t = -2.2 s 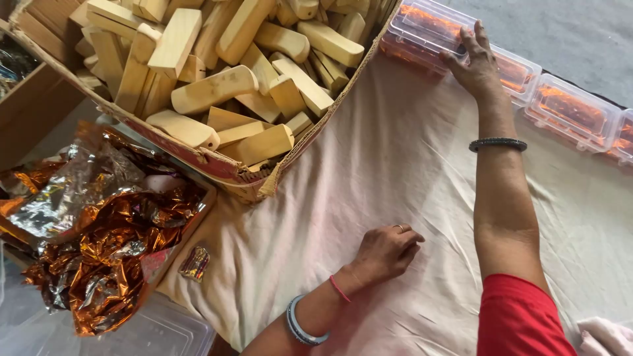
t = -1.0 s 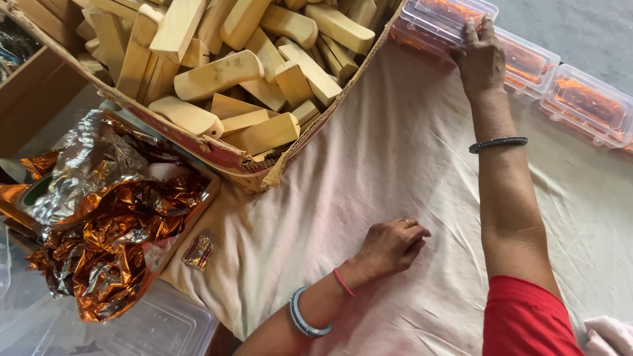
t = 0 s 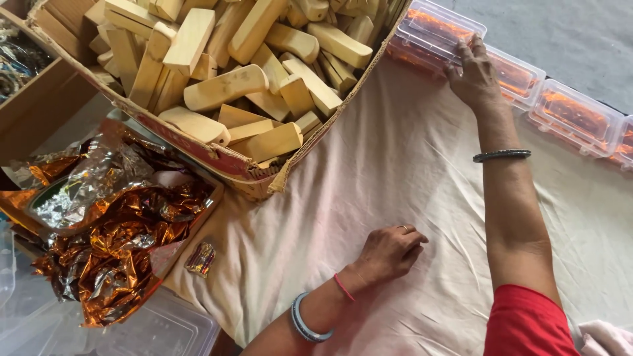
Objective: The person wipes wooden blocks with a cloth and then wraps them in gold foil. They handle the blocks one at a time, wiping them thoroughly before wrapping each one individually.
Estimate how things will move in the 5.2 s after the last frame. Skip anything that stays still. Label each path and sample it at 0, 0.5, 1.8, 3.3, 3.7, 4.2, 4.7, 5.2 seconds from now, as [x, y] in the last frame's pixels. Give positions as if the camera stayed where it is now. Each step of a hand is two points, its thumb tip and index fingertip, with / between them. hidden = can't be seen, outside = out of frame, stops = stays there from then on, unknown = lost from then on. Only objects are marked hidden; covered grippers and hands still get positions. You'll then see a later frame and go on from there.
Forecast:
pale pink cloth: [606, 339] [606, 339] [606, 339] [548, 289] stops
straight wooden block: [190, 41] [190, 41] [190, 41] [190, 41] [190, 41] [210, 50] [219, 80] [225, 87]
left hand: [418, 248]/[423, 244] [416, 246]/[420, 240] [415, 244]/[419, 239] [143, 46]/[140, 40] [189, 38]/[127, 4] [173, 27]/outside [203, 34]/[227, 20] [216, 34]/outside
right hand: [445, 67]/[464, 38] [445, 61]/[461, 35] [513, 289]/[520, 252] [529, 295]/[541, 271] stops

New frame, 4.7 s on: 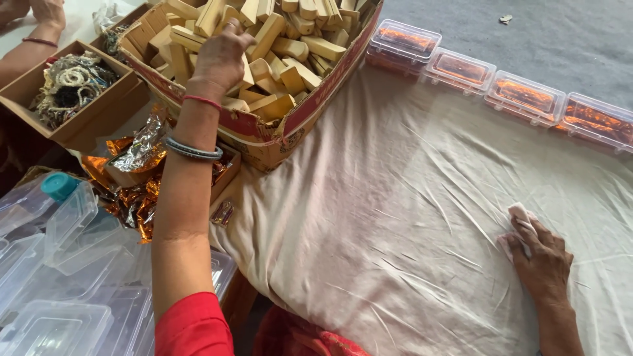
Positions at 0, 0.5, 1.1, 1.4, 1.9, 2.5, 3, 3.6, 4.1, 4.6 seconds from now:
pale pink cloth: [517, 227] [519, 228] [520, 228] [525, 225] [531, 225] [532, 217] [402, 186] [417, 216] [416, 190] [402, 201]
curved wooden block: hidden hidden [220, 41] [262, 30] [467, 172] [414, 199] [422, 193] [432, 185] [436, 175] [432, 174]
straight wooden block: [243, 71] [249, 80] [238, 65] [285, 52] [478, 205] stops
left hand: [235, 48]/[249, 38] [244, 49]/[218, 7] [227, 55]/[210, 16] [278, 40]/outside [489, 181]/[485, 148] [412, 172]/[432, 179] [409, 170]/[432, 170] [420, 178]/[440, 172] [406, 169]/[429, 160] [400, 166]/[431, 161]
right hand: [506, 240]/[516, 221] [507, 241]/[516, 222] [507, 241]/[516, 222] [514, 238]/[522, 221] [514, 236]/[526, 219] [526, 228]/[528, 214] [407, 192]/[411, 170] [424, 199]/[443, 183] [412, 205]/[426, 185] [405, 211]/[403, 194]

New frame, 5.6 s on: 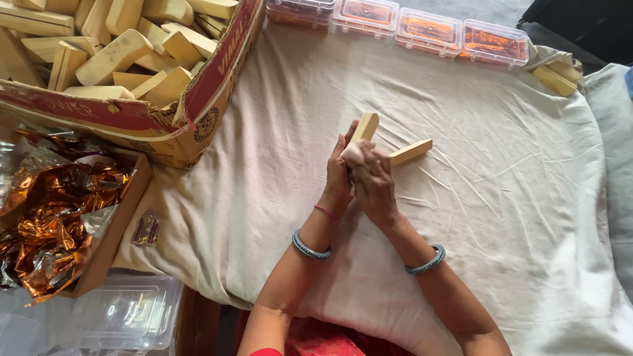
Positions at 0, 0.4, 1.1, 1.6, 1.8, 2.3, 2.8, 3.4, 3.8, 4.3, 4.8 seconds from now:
pale pink cloth: [354, 156] [366, 174] [376, 146] [364, 163] [366, 156] [371, 166] [352, 171] [392, 174] [362, 171] [363, 165] [389, 169]
curved wooden block: [364, 133] [352, 141] [356, 136] [358, 132] [359, 136] [362, 144] [347, 134] [387, 156] [343, 149] [361, 142] [373, 182]
left hand: [339, 135]/[359, 120] [351, 141]/[347, 119] [352, 143]/[380, 137] [345, 138]/[362, 136] [351, 138]/[382, 138] [347, 137]/[362, 126] [322, 133]/[355, 130] [388, 157]/[397, 160] [326, 134]/[345, 138] [354, 140]/[367, 135] [377, 150]/[399, 167]
right hand: [356, 169]/[352, 156] [377, 164]/[376, 147] [378, 153]/[376, 135] [374, 164]/[372, 142] [362, 161]/[356, 145] [366, 165]/[378, 137] [359, 173]/[363, 148] [413, 143]/[410, 127] [351, 174]/[363, 147] [357, 174]/[362, 148] [387, 156]/[392, 139]

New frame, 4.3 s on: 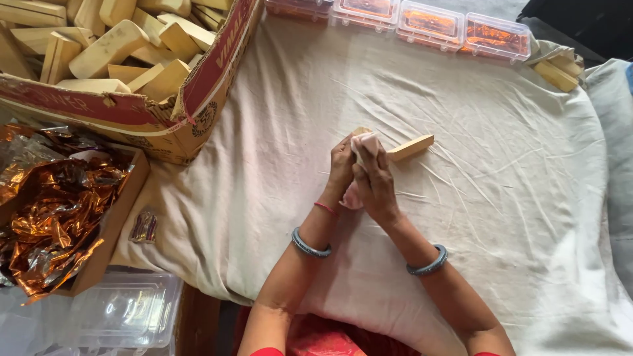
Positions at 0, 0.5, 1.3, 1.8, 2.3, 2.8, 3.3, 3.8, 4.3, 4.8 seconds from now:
pale pink cloth: [362, 158] [387, 163] [395, 143] [355, 169] [357, 173] [340, 151] [337, 140] [358, 163] [358, 144] [454, 159]
curved wooden block: [359, 136] [372, 176] [386, 142] [337, 130] [336, 133] [351, 127] [345, 119] [351, 137] [351, 115] [327, 124]
left hand: [352, 134]/[366, 129] [375, 144]/[397, 161] [372, 142]/[392, 145] [330, 121]/[341, 123] [317, 118]/[336, 122] [336, 129]/[354, 133] [318, 120]/[355, 119] [330, 119]/[358, 116] [340, 120]/[362, 109] [346, 130]/[325, 101]
right hand: [355, 168]/[361, 141] [386, 150]/[391, 133] [391, 142]/[404, 120] [355, 177]/[347, 162] [349, 201]/[348, 163] [345, 166]/[339, 145] [340, 159]/[344, 134] [357, 164]/[361, 140] [349, 138]/[357, 114] [463, 144]/[476, 131]

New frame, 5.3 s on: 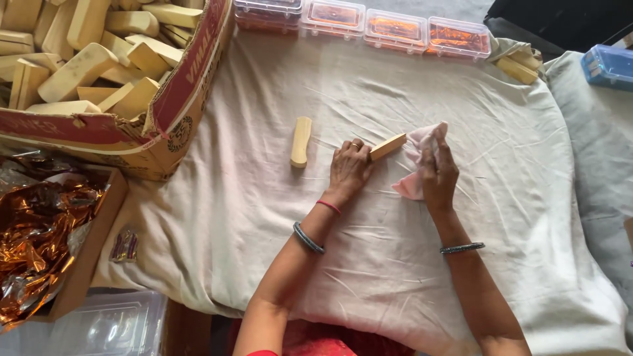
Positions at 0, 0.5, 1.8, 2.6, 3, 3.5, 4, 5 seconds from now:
pale pink cloth: [419, 158] [384, 144] [378, 144] [377, 185] [389, 157] [373, 149] [363, 164] [374, 154]
straight wooden block: [387, 147] [389, 140] [373, 146] [367, 148] [352, 149] [362, 162] [345, 143] [358, 159]
left hand: [374, 167]/[369, 145] [369, 164]/[364, 158] [361, 143]/[361, 145] [353, 134]/[373, 138] [339, 133]/[365, 137] [349, 135]/[375, 138] [343, 141]/[343, 125] [339, 131]/[369, 135]
right hand: [429, 146]/[434, 131] [382, 160]/[373, 144] [380, 160]/[370, 143] [370, 158]/[370, 159] [388, 149]/[397, 148] [369, 153]/[368, 134] [360, 174]/[352, 167] [372, 149]/[372, 138]

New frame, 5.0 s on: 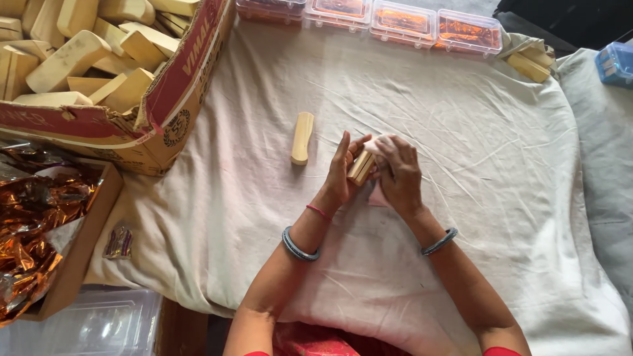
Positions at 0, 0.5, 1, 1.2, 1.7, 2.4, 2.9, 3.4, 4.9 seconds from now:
pale pink cloth: [380, 158] [363, 169] [387, 185] [377, 190] [361, 177] [374, 185] [385, 176] [366, 185] [372, 194]
straight wooden block: [363, 163] [357, 150] [373, 172] [368, 166] [353, 148] [350, 152] [372, 167] [364, 145] [349, 147]
left hand: [344, 134]/[374, 138] [331, 131]/[365, 130] [366, 146]/[383, 161] [361, 142]/[382, 147] [337, 139]/[357, 142] [332, 131]/[350, 124] [380, 152]/[387, 145] [360, 138]/[366, 132] [338, 134]/[351, 129]
right hand: [378, 153]/[378, 142] [359, 182]/[350, 172] [398, 146]/[386, 155] [388, 151]/[384, 140] [358, 178]/[350, 160] [377, 164]/[372, 149] [382, 156]/[384, 136] [358, 184]/[364, 155] [361, 177]/[362, 165]

